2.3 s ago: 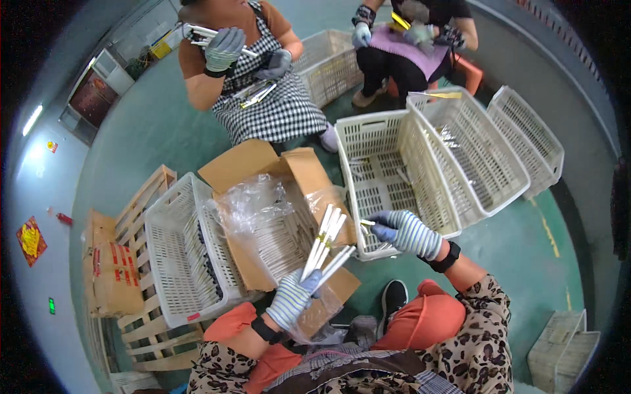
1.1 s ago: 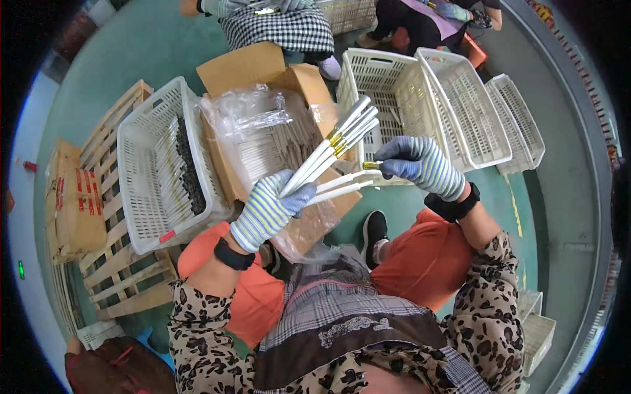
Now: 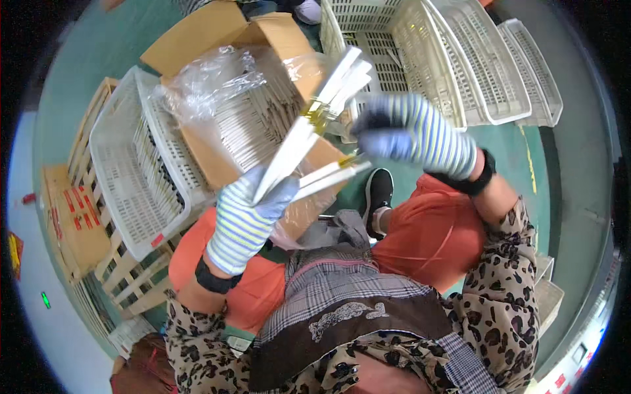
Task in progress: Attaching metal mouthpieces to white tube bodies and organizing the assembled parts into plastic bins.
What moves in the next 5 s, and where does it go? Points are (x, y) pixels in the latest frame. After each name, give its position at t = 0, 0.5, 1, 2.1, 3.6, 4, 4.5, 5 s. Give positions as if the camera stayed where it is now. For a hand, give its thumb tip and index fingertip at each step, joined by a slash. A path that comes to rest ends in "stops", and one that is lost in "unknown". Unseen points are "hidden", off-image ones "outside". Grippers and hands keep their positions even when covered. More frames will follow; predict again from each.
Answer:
bunch of white tubes with metal mouthpieces: (308, 133) (290, 103) (286, 114) (311, 142) (330, 169) (321, 185) (318, 144) (210, 114)
silver and gold metal mouthpiece: (353, 158) (318, 82) (327, 87) (363, 134) hidden hidden hidden hidden
silver and gold metal mouthpiece: hidden hidden (388, 80) (376, 145) hidden hidden hidden hidden
left hand: (293, 181)/(285, 180) (286, 142)/(288, 152) (291, 158)/(288, 167) (309, 190)/(297, 180) (369, 225)/(372, 208) (360, 241)/(361, 230) (349, 177)/(330, 137) (228, 157)/(235, 134)
right hand: (368, 126)/(369, 125) (347, 99)/(346, 97) (397, 62)/(388, 65) (384, 149)/(375, 138) (300, 168)/(272, 107) (278, 203)/(242, 132) (284, 133)/(281, 115) (260, 177)/(233, 115)

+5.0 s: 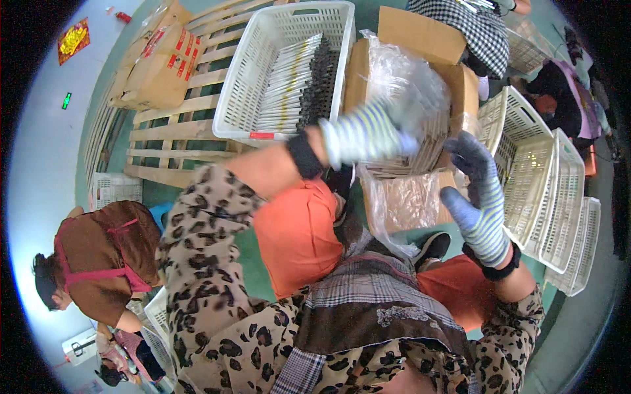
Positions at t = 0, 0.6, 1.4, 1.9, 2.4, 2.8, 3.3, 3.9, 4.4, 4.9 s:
bunch of white tubes with metal mouthpieces: (416, 103) (290, 114) hidden hidden hidden hidden hidden hidden hidden hidden
left hand: (402, 146)/(418, 135) (280, 122)/(285, 111) (289, 134)/(298, 108) (330, 95)/(338, 94) (318, 83)/(326, 84) (335, 79)/(335, 82) (336, 77)/(332, 75) (338, 78)/(336, 71) (335, 70)/(331, 66) (335, 81)/(336, 75)
right hand: (444, 191)/(465, 137) (449, 186)/(446, 172) (447, 189)/(440, 176) (450, 190)/(444, 183) (449, 190)/(443, 184) (453, 183)/(448, 180) (454, 180)/(450, 179) (453, 176)/(447, 175) (456, 178)/(452, 177) (460, 181)/(455, 179)

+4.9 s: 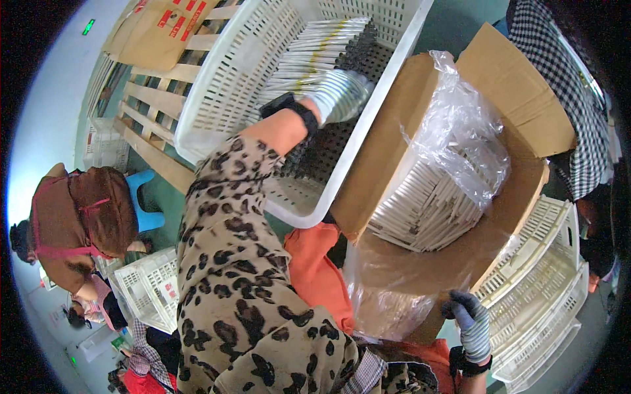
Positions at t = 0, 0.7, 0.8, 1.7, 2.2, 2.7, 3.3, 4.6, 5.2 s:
left hand: (360, 92)/(364, 81) (301, 83)/(305, 75) (299, 81)/(303, 73) (291, 108)/(303, 100) (357, 95)/(358, 90) (358, 83)/(357, 77) (348, 123)/(352, 114) (342, 148)/(349, 141) (347, 135)/(352, 126)
right hand: (456, 305)/(453, 294) (448, 317)/(447, 305) (446, 319)/(445, 306) (432, 331)/(430, 316) (440, 321)/(439, 307) (445, 316)/(445, 302) (447, 321)/(447, 308) (442, 326)/(442, 313) (444, 325)/(443, 312)

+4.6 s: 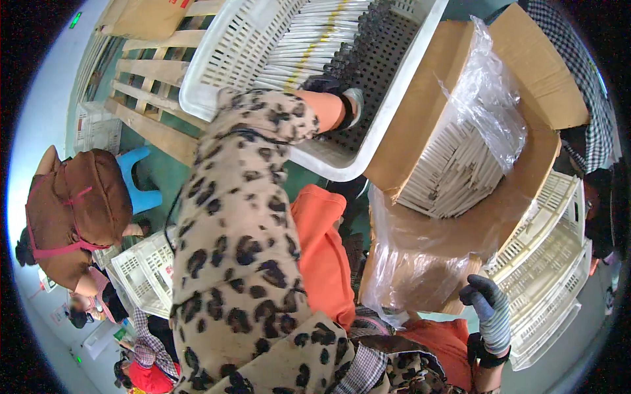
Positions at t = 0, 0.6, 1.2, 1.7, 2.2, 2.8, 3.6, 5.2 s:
left hand: (356, 114)/(362, 107) (363, 99)/(368, 92) (354, 89)/(359, 81) (357, 81)/(360, 73) (357, 91)/(361, 82) (345, 104)/(349, 94) (313, 120)/(315, 110) (424, 199)/(431, 193)
right hand: (474, 293)/(472, 280) (476, 292)/(473, 279) (475, 288)/(471, 276) (479, 296)/(475, 283) (485, 305)/(483, 291) (487, 317)/(484, 304) (477, 303)/(474, 290) (492, 319)/(492, 303)

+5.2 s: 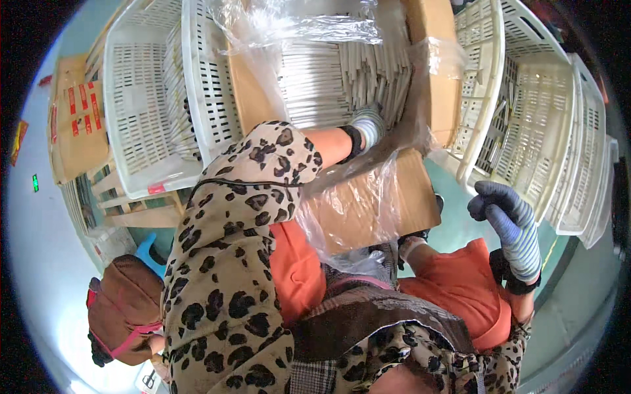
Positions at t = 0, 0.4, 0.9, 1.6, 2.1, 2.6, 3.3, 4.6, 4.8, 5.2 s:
bunch of plain white tubes: hidden hidden hidden hidden (351, 133) (347, 144) (347, 146) (382, 186) (422, 310) (400, 305)
left hand: (374, 123)/(379, 113) (389, 106)/(386, 95) (395, 94)/(389, 81) (395, 102)/(402, 92) (338, 138)/(335, 135) (332, 148)/(330, 148) (330, 151)/(328, 152) (408, 193)/(406, 196) (439, 333)/(444, 300) (423, 337)/(439, 300)
right hand: (489, 206)/(480, 185) (480, 204)/(471, 186) (476, 205)/(467, 187) (471, 201)/(462, 183) (472, 204)/(461, 187) (468, 205)/(457, 190) (464, 205)/(454, 188) (523, 241)/(511, 210) (529, 339)/(521, 280) (452, 286)/(438, 245)

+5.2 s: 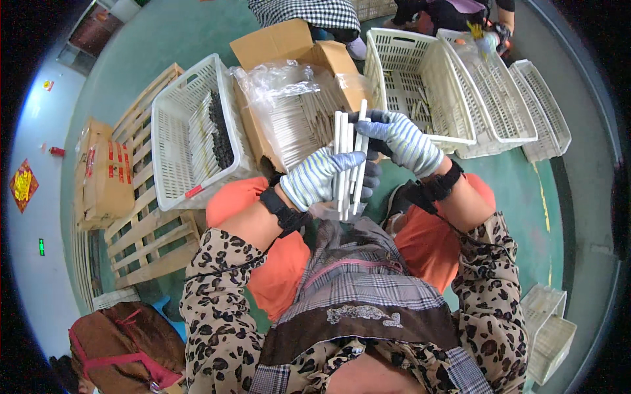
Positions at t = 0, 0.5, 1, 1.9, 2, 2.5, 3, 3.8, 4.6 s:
bunch of plain white tubes: (349, 161) (352, 167) (303, 139) (265, 131) (290, 136) (346, 166) (294, 130) (291, 131) (325, 140)
single white tube: hidden hidden (322, 136) (352, 122) (370, 131) (355, 160) hidden hidden hidden
left hand: (362, 153)/(376, 156) (353, 144)/(373, 161) (296, 115)/(312, 115) (256, 113)/(265, 113) (288, 121)/(297, 123) (351, 153)/(360, 158) (306, 113)/(307, 117) (300, 114)/(306, 121) (324, 133)/(330, 133)
right hand: (359, 123)/(350, 122) (352, 108)/(334, 106) (343, 143)/(334, 143) (392, 91)/(380, 89) (389, 86)/(378, 89) (344, 128)/(348, 129) (346, 126)/(321, 136) (320, 155)/(316, 123) (339, 174)/(344, 174)

